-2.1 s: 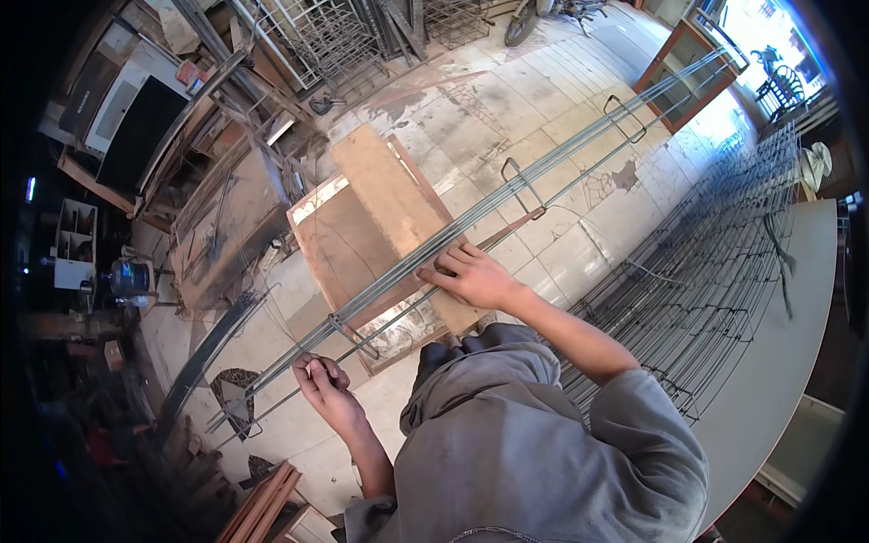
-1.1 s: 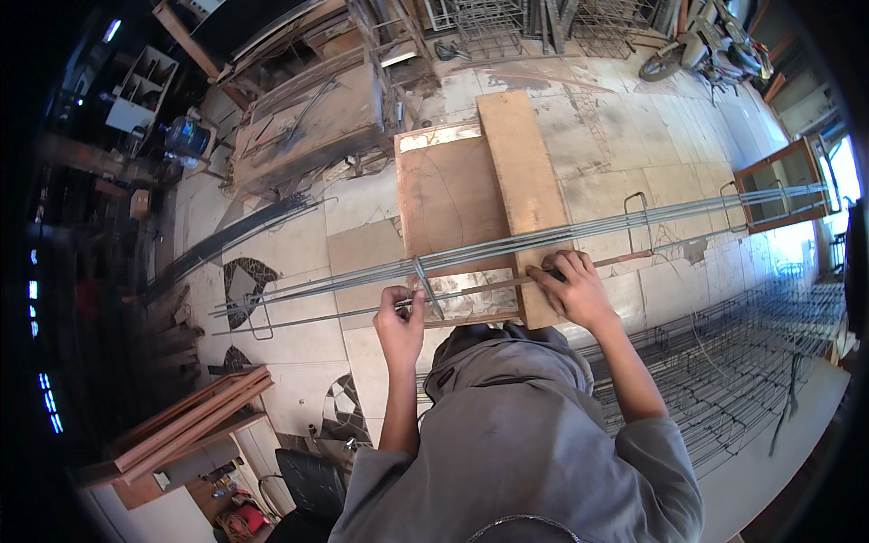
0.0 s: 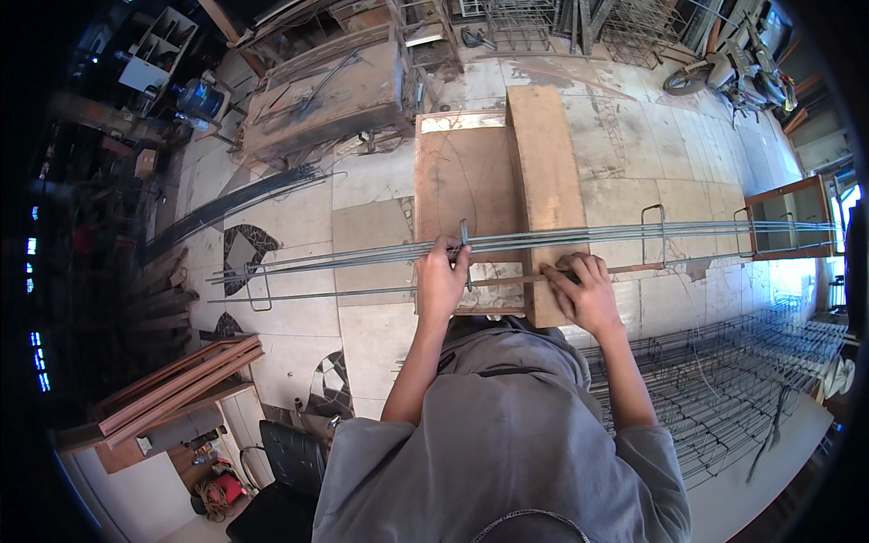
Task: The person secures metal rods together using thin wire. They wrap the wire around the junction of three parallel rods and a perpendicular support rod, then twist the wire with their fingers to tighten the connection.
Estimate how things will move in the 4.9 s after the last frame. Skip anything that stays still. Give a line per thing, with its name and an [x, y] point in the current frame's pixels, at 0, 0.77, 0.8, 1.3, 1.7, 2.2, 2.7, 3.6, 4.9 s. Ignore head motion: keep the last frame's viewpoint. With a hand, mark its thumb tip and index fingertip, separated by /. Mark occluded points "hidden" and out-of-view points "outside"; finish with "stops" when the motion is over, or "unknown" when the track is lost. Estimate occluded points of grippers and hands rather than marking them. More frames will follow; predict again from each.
long steel rod: hidden hidden hidden [502, 234] [514, 221] stops
left hand: [468, 246]/[460, 251] [452, 265]/[449, 261] [447, 261]/[443, 257] [429, 244]/[426, 238] [427, 231]/[422, 225] [426, 225]/[423, 220] [417, 227]/[410, 221] [470, 266]/[463, 257] [460, 265]/[453, 262]

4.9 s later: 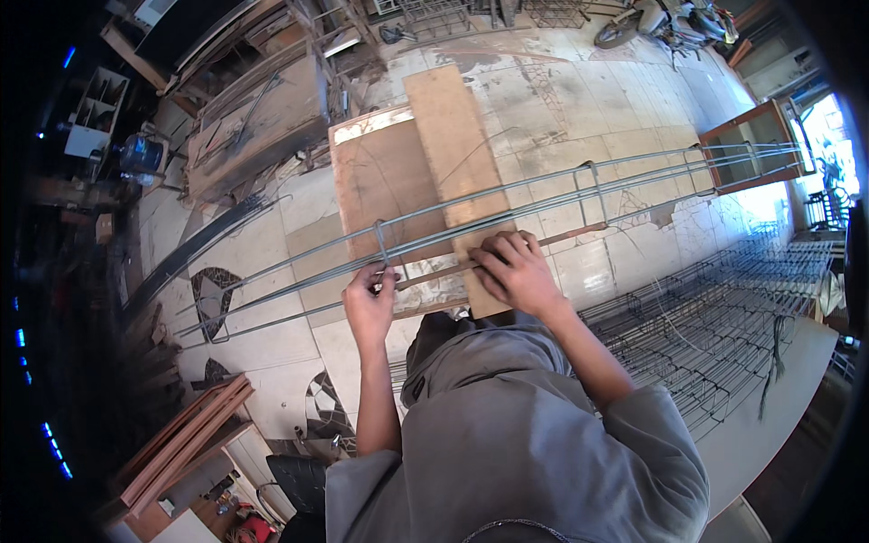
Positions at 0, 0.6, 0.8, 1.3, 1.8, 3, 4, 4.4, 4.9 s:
thin wooden measuring stick: [500, 257] [502, 254] [497, 255] [431, 269] [506, 253] [503, 221] [500, 227] stops
left hand: [391, 268]/[385, 267] [349, 304]/[330, 291] [335, 306]/[323, 294] [369, 330]/[368, 318] [344, 378]/[348, 370] [345, 373]/[349, 366] [329, 328]/[343, 315] [356, 322]/[366, 317] [368, 334]/[365, 327]
right hand: [482, 273]/[475, 251] [495, 273]/[485, 246] [498, 273]/[490, 244] [382, 342]/[389, 338] [530, 278]/[521, 250] [511, 226]/[523, 217] [380, 352]/[382, 354] [372, 344]/[375, 342] [368, 346]/[369, 343]

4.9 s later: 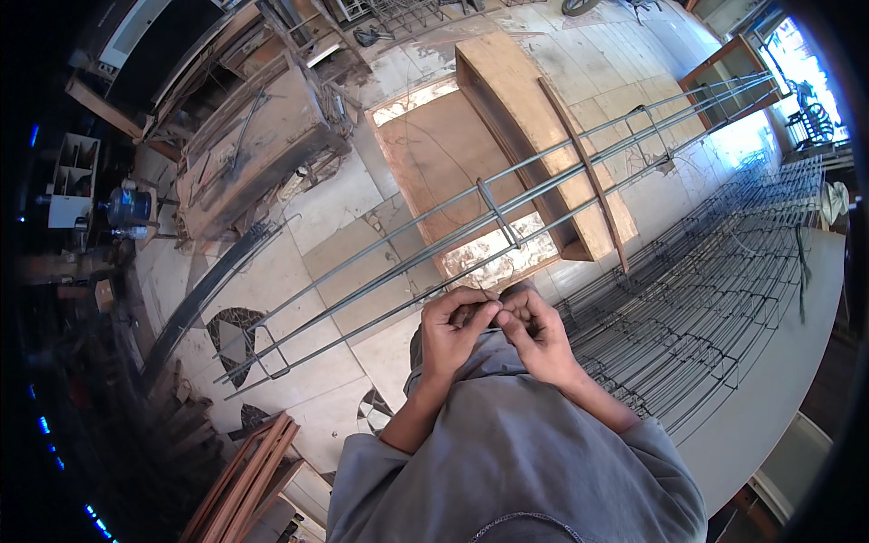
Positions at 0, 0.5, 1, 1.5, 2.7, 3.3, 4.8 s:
thin tie wire: [492, 301] [492, 303] [508, 296] [509, 294] [518, 259] [517, 255] [521, 246]
left hand: [493, 306]/[487, 300] [484, 303]/[484, 296] [499, 285]/[498, 288] [494, 308]/[484, 299] [511, 252]/[503, 242] stops
right hand: [500, 318]/[500, 314] [497, 318]/[500, 320] [515, 317]/[524, 313] [521, 300]/[522, 299] [525, 271]/[532, 270] [524, 272]/[532, 271] [531, 269]/[536, 257]

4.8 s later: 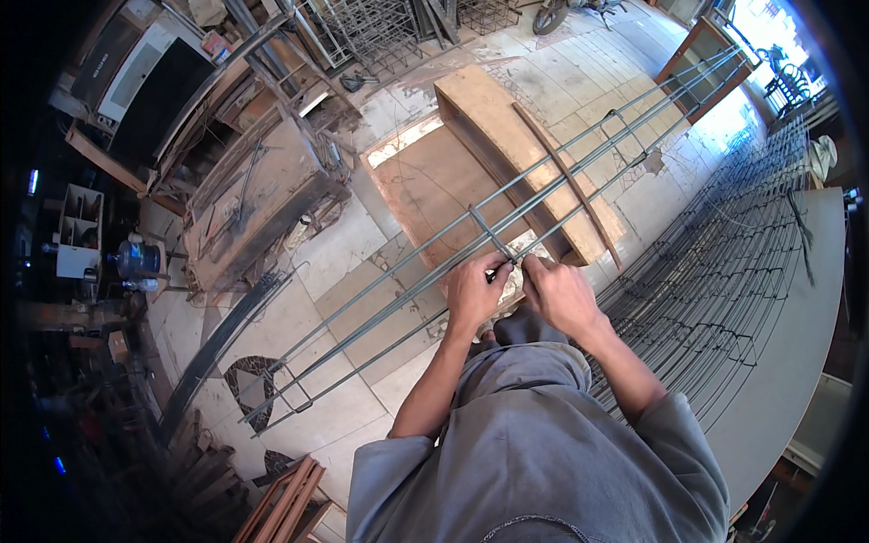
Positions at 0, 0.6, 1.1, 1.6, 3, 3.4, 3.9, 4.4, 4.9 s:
right hand: [530, 282]/[533, 270] [530, 247]/[530, 241] [523, 250]/[525, 240] [529, 241]/[533, 233] [527, 250]/[520, 250] [509, 246]/[509, 246] [512, 265]/[509, 259] [513, 279]/[513, 265] [518, 283]/[515, 266]

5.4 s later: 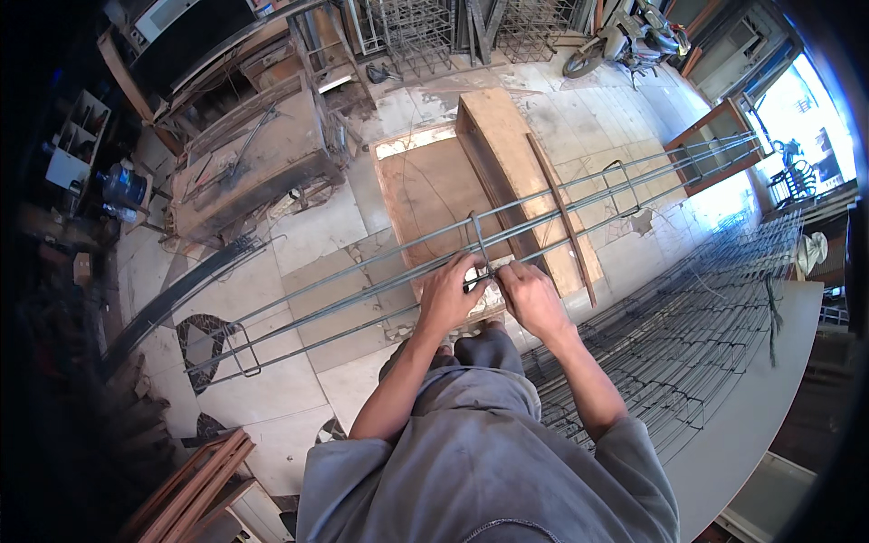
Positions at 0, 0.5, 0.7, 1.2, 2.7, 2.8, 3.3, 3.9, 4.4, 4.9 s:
thin tie wire: [493, 274] [497, 272] [500, 269] [493, 274] [498, 297] [501, 299] [496, 292] [498, 282] [484, 342] [497, 293]
left hand: [487, 283]/[480, 264] [493, 277]/[492, 266] [493, 279]/[491, 270] [490, 286]/[489, 273] [493, 282]/[490, 278] [493, 281]/[487, 277] [494, 277]/[486, 272] [495, 271]/[488, 267] [492, 269]/[492, 267] [481, 277]/[484, 267]
right hand: [504, 287]/[506, 279] [507, 283]/[512, 276] [511, 287]/[512, 279] [499, 296]/[497, 280] [483, 366]/[491, 352] [519, 340]/[521, 326] [501, 276]/[504, 268] [495, 286]/[505, 285] [448, 308]/[465, 275] [529, 317]/[519, 312]

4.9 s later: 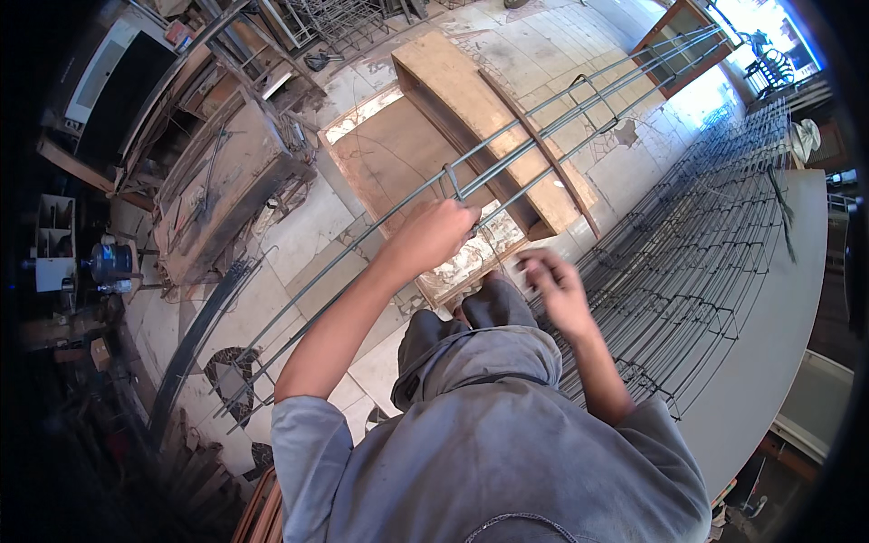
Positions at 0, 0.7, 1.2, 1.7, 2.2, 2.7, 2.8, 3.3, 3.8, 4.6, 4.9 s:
thin wooden measuring stick: [546, 151] [541, 143] [546, 149] [543, 195] [570, 171] [556, 161] [556, 161] [550, 171] [556, 165] [548, 172] [549, 172]
rectangular metal stirrup: [456, 190] [456, 190] [456, 190] [457, 209] [455, 203] [453, 211] [454, 209] [444, 212] [438, 215] [434, 217] [453, 205]
left hand: [465, 233]/[465, 222] [458, 235]/[465, 229] [449, 214]/[465, 200] [457, 183]/[440, 170] [432, 203]/[412, 192] [478, 245]/[454, 235] [478, 244]/[467, 240] [462, 248]/[464, 242] [445, 258]/[439, 243] [456, 258]/[444, 245] [458, 252]/[455, 237]
right hand: [527, 263]/[516, 260] [580, 192]/[590, 176] [554, 200]/[560, 181] [560, 224]/[560, 205] [626, 158]/[608, 143] [605, 147]/[582, 136] [604, 146]/[581, 135] [590, 162]/[572, 153] [581, 169]/[564, 158] [585, 166]/[566, 155] [587, 161]/[569, 150]

